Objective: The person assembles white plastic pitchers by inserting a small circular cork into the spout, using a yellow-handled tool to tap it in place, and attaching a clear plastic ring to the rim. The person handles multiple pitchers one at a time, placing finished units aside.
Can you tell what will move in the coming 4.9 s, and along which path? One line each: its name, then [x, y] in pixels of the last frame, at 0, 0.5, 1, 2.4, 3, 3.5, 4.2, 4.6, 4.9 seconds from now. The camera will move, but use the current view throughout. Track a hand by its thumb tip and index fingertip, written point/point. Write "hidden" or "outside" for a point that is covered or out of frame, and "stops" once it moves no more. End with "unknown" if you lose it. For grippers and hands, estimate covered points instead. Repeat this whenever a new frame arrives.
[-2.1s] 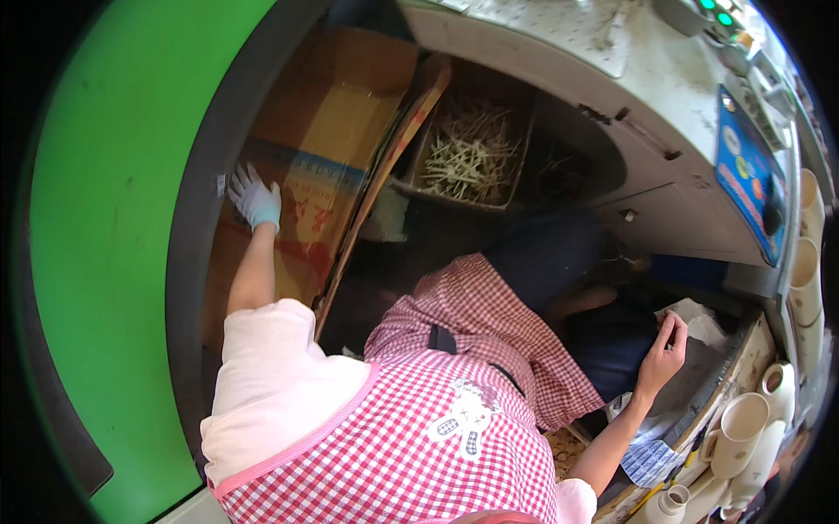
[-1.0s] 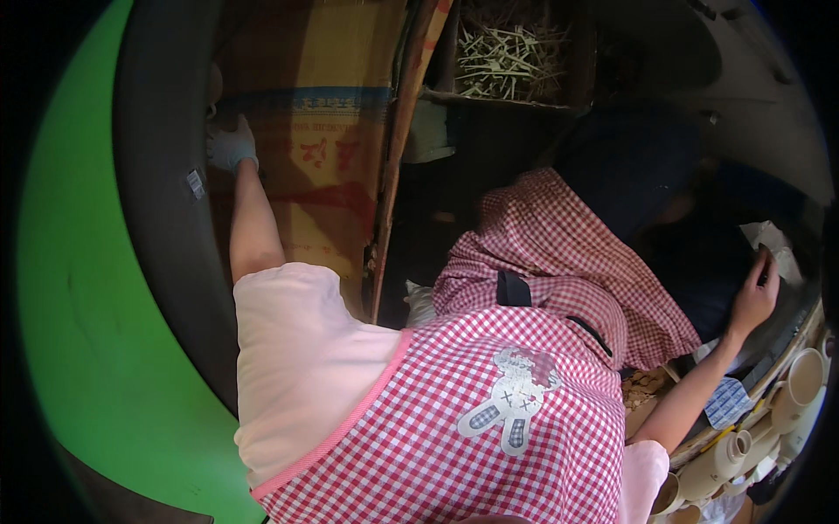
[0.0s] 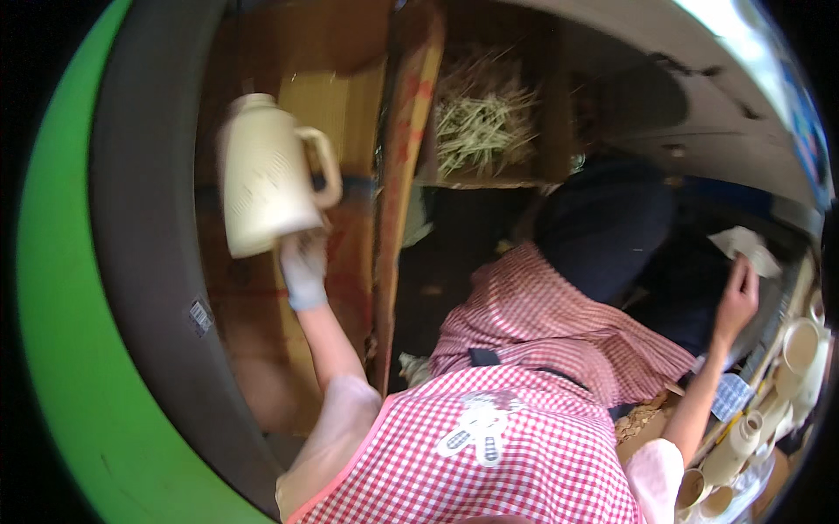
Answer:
white plastic pitcher: [269, 177] [652, 292] [629, 361] [569, 291] [589, 272] [599, 252] [580, 270] [570, 282] [595, 302]
yellow-handled knife: hidden hidden hidden hidden hidden hidden hidden [768, 367] [767, 350]
left hand: [286, 226]/[288, 204] [558, 322]/[576, 262] [678, 305]/[688, 279] [441, 218]/[462, 192] [489, 185]/[498, 152] [516, 138]/[516, 123] [495, 177]/[488, 136] [526, 230]/[521, 166] [558, 276]/[547, 208]
right hand: [741, 261]/[743, 251] [763, 281]/[730, 205] [661, 349]/[680, 308] unknown

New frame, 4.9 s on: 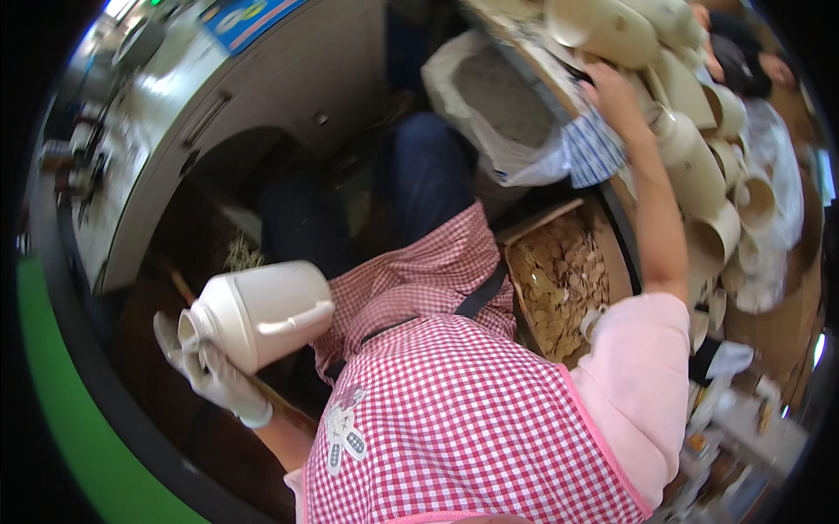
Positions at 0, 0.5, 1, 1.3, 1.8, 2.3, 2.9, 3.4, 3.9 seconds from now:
white plastic pitcher: [260, 314] [236, 287] [252, 274] [255, 272] [172, 292] [143, 309] [213, 265] [252, 264] [251, 276]
yellow-handled knife: [579, 73] [317, 273] [316, 290] [377, 292] [531, 45] [583, 75] [586, 80] stops
left hand: [205, 339]/[188, 322] [298, 319]/[274, 330] [306, 307]/[296, 320] [307, 303]/[297, 312] [172, 288]/[165, 305] [117, 335]/[97, 331] [229, 288]/[150, 261] [306, 282]/[203, 226] [330, 304]/[237, 247]
right hand: [588, 85]/[587, 70] [353, 265]/[362, 267] [335, 296]/[373, 286] [331, 294]/[363, 314] [534, 68]/[538, 65] [568, 78]/[581, 69] [495, 102]/[494, 90] [344, 235]/[322, 210] [313, 306]/[282, 300]

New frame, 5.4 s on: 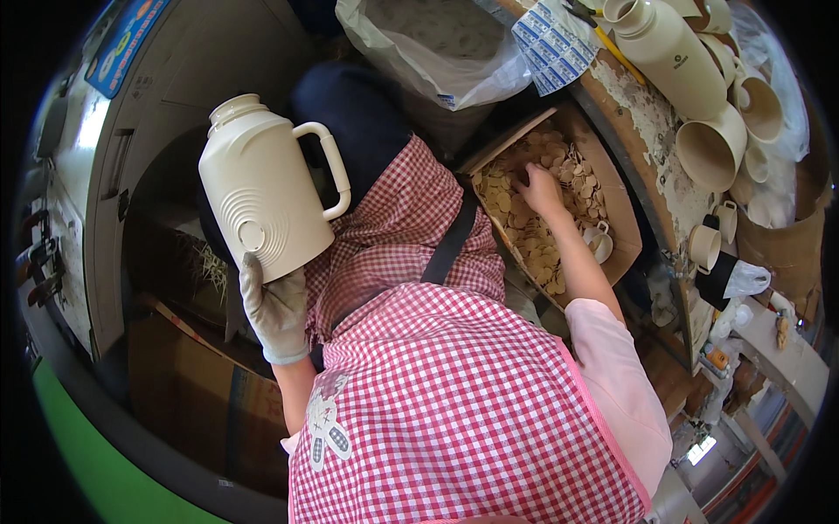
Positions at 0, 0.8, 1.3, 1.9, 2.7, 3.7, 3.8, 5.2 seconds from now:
white plastic pitcher: [266, 190] [249, 184] [260, 185] [262, 182] [232, 200] [217, 213] stops
small round cork disc: hidden [275, 203] [284, 204] [295, 217] [254, 238] [207, 247] [211, 245] [234, 211]
left hand: [246, 270]/[247, 240] [261, 248]/[260, 211] [269, 250]/[273, 214] [282, 237]/[272, 217] [256, 265]/[245, 241] [197, 271]/[202, 232] [201, 269]/[205, 231] [240, 237]/[250, 223]
right hand: [518, 183]/[524, 173] [286, 200]/[264, 188] [288, 197]/[289, 191] [295, 211]/[315, 212] [261, 233]/[294, 185] outside outside [287, 219]/[237, 209]

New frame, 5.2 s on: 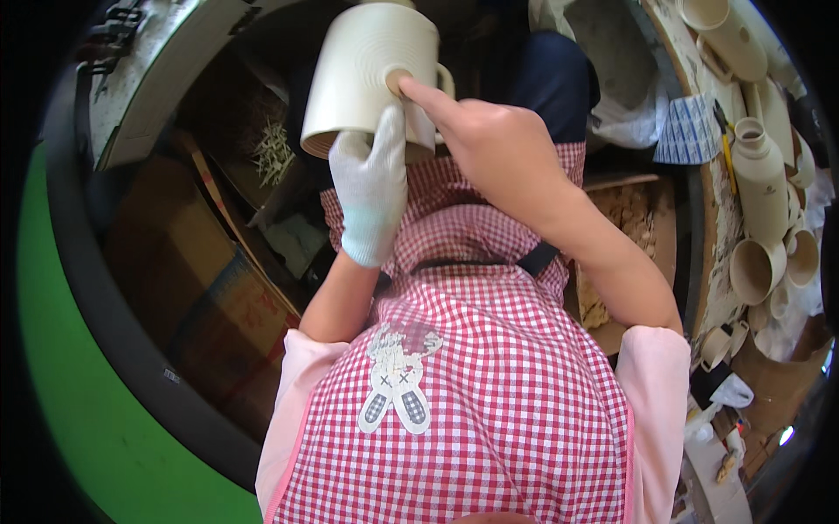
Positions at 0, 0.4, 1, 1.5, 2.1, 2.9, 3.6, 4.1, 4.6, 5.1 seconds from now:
white plastic pitcher: [374, 81] [423, 87] [422, 111] hidden hidden hidden hidden hidden hidden hidden
white plastic pitcher: hidden hidden hidden hidden hidden hidden hidden [231, 305] [215, 275] [406, 165]
yellow-handled knife: hidden [564, 86] [585, 79] [682, 24] [698, 53] stops
small round cork disc: [399, 83] [380, 138] [394, 171] hidden hidden hidden hidden hidden hidden hidden
left hand: [393, 108]/[396, 107] [375, 136]/[371, 109] [344, 151]/[342, 116] unknown
right hand: [446, 124]/[410, 81] [561, 16]/[523, 9] outside/[526, 19] [686, 33]/[693, 16] [523, 55]/[517, 43] [514, 61]/[516, 51] [567, 74]/[547, 80] [492, 71]/[489, 73] [458, 74]/[446, 79] [423, 192]/[410, 85]

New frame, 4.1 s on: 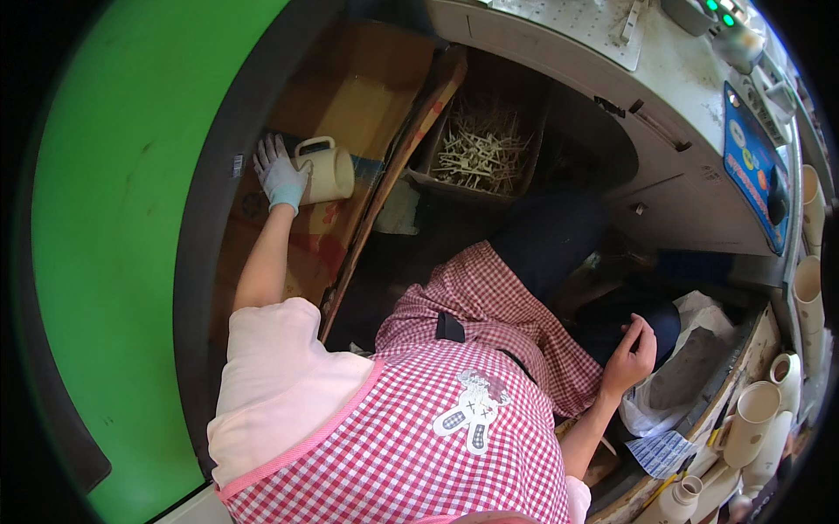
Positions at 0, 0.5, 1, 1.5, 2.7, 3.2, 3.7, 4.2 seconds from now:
white plastic pitcher: [319, 173] [362, 160] [575, 326] [615, 284] [528, 252] [520, 256] [518, 186] [459, 83]
yellow-handled knife: [718, 427] [718, 427] [718, 427] [725, 401] [567, 365] [549, 333] [675, 332] [745, 384]
left hand: [306, 162]/[280, 135] [331, 128]/[344, 114] [588, 301]/[607, 241] [586, 327]/[597, 277] [525, 329]/[535, 315] [513, 323]/[510, 307] [510, 199]/[505, 181] [451, 91]/[435, 82]
right hand: [639, 320]/[636, 316] [629, 303]/[620, 293] [558, 343]/[618, 288] [719, 411]/[723, 408] [562, 345]/[551, 381] [551, 330]/[544, 374] [655, 345]/[654, 340] [739, 366]/[751, 359]

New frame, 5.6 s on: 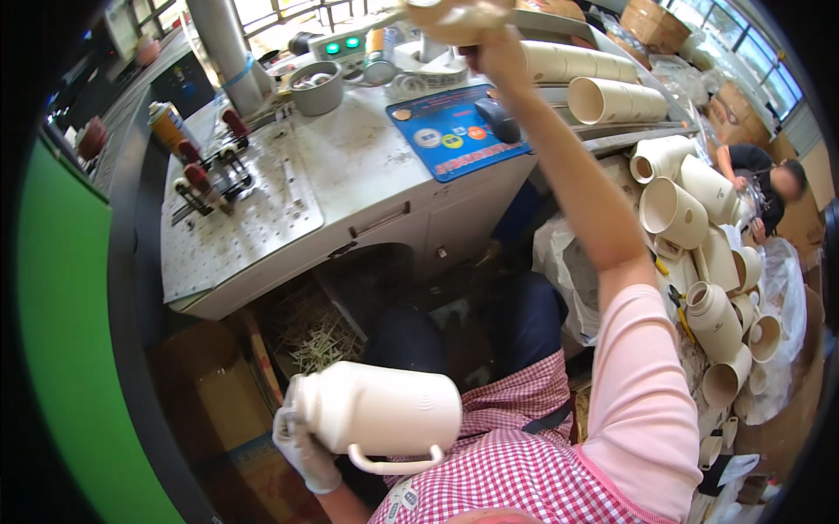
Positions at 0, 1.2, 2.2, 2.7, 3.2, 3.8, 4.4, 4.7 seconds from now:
white plastic pitcher: [452, 17] [539, 73] hidden hidden hidden hidden hidden hidden
white plastic pitcher: [380, 411] [332, 375] [329, 380] [352, 398] [386, 400] [419, 380] stops
left hand: [295, 411]/[308, 409] [250, 373]/[259, 361] [252, 378]/[264, 374] [273, 389]/[282, 376] [361, 420]/[283, 367] [440, 399]/[385, 348] [454, 411]/[424, 364] [461, 414]/[440, 365]
right hand: [476, 23]/[461, 36] [555, 53]/[556, 68] [522, 62]/[529, 60] [571, 265]/[569, 270] [575, 272]/[579, 275] [538, 321]/[538, 307] [446, 409]/[422, 395] [467, 409]/[445, 402]

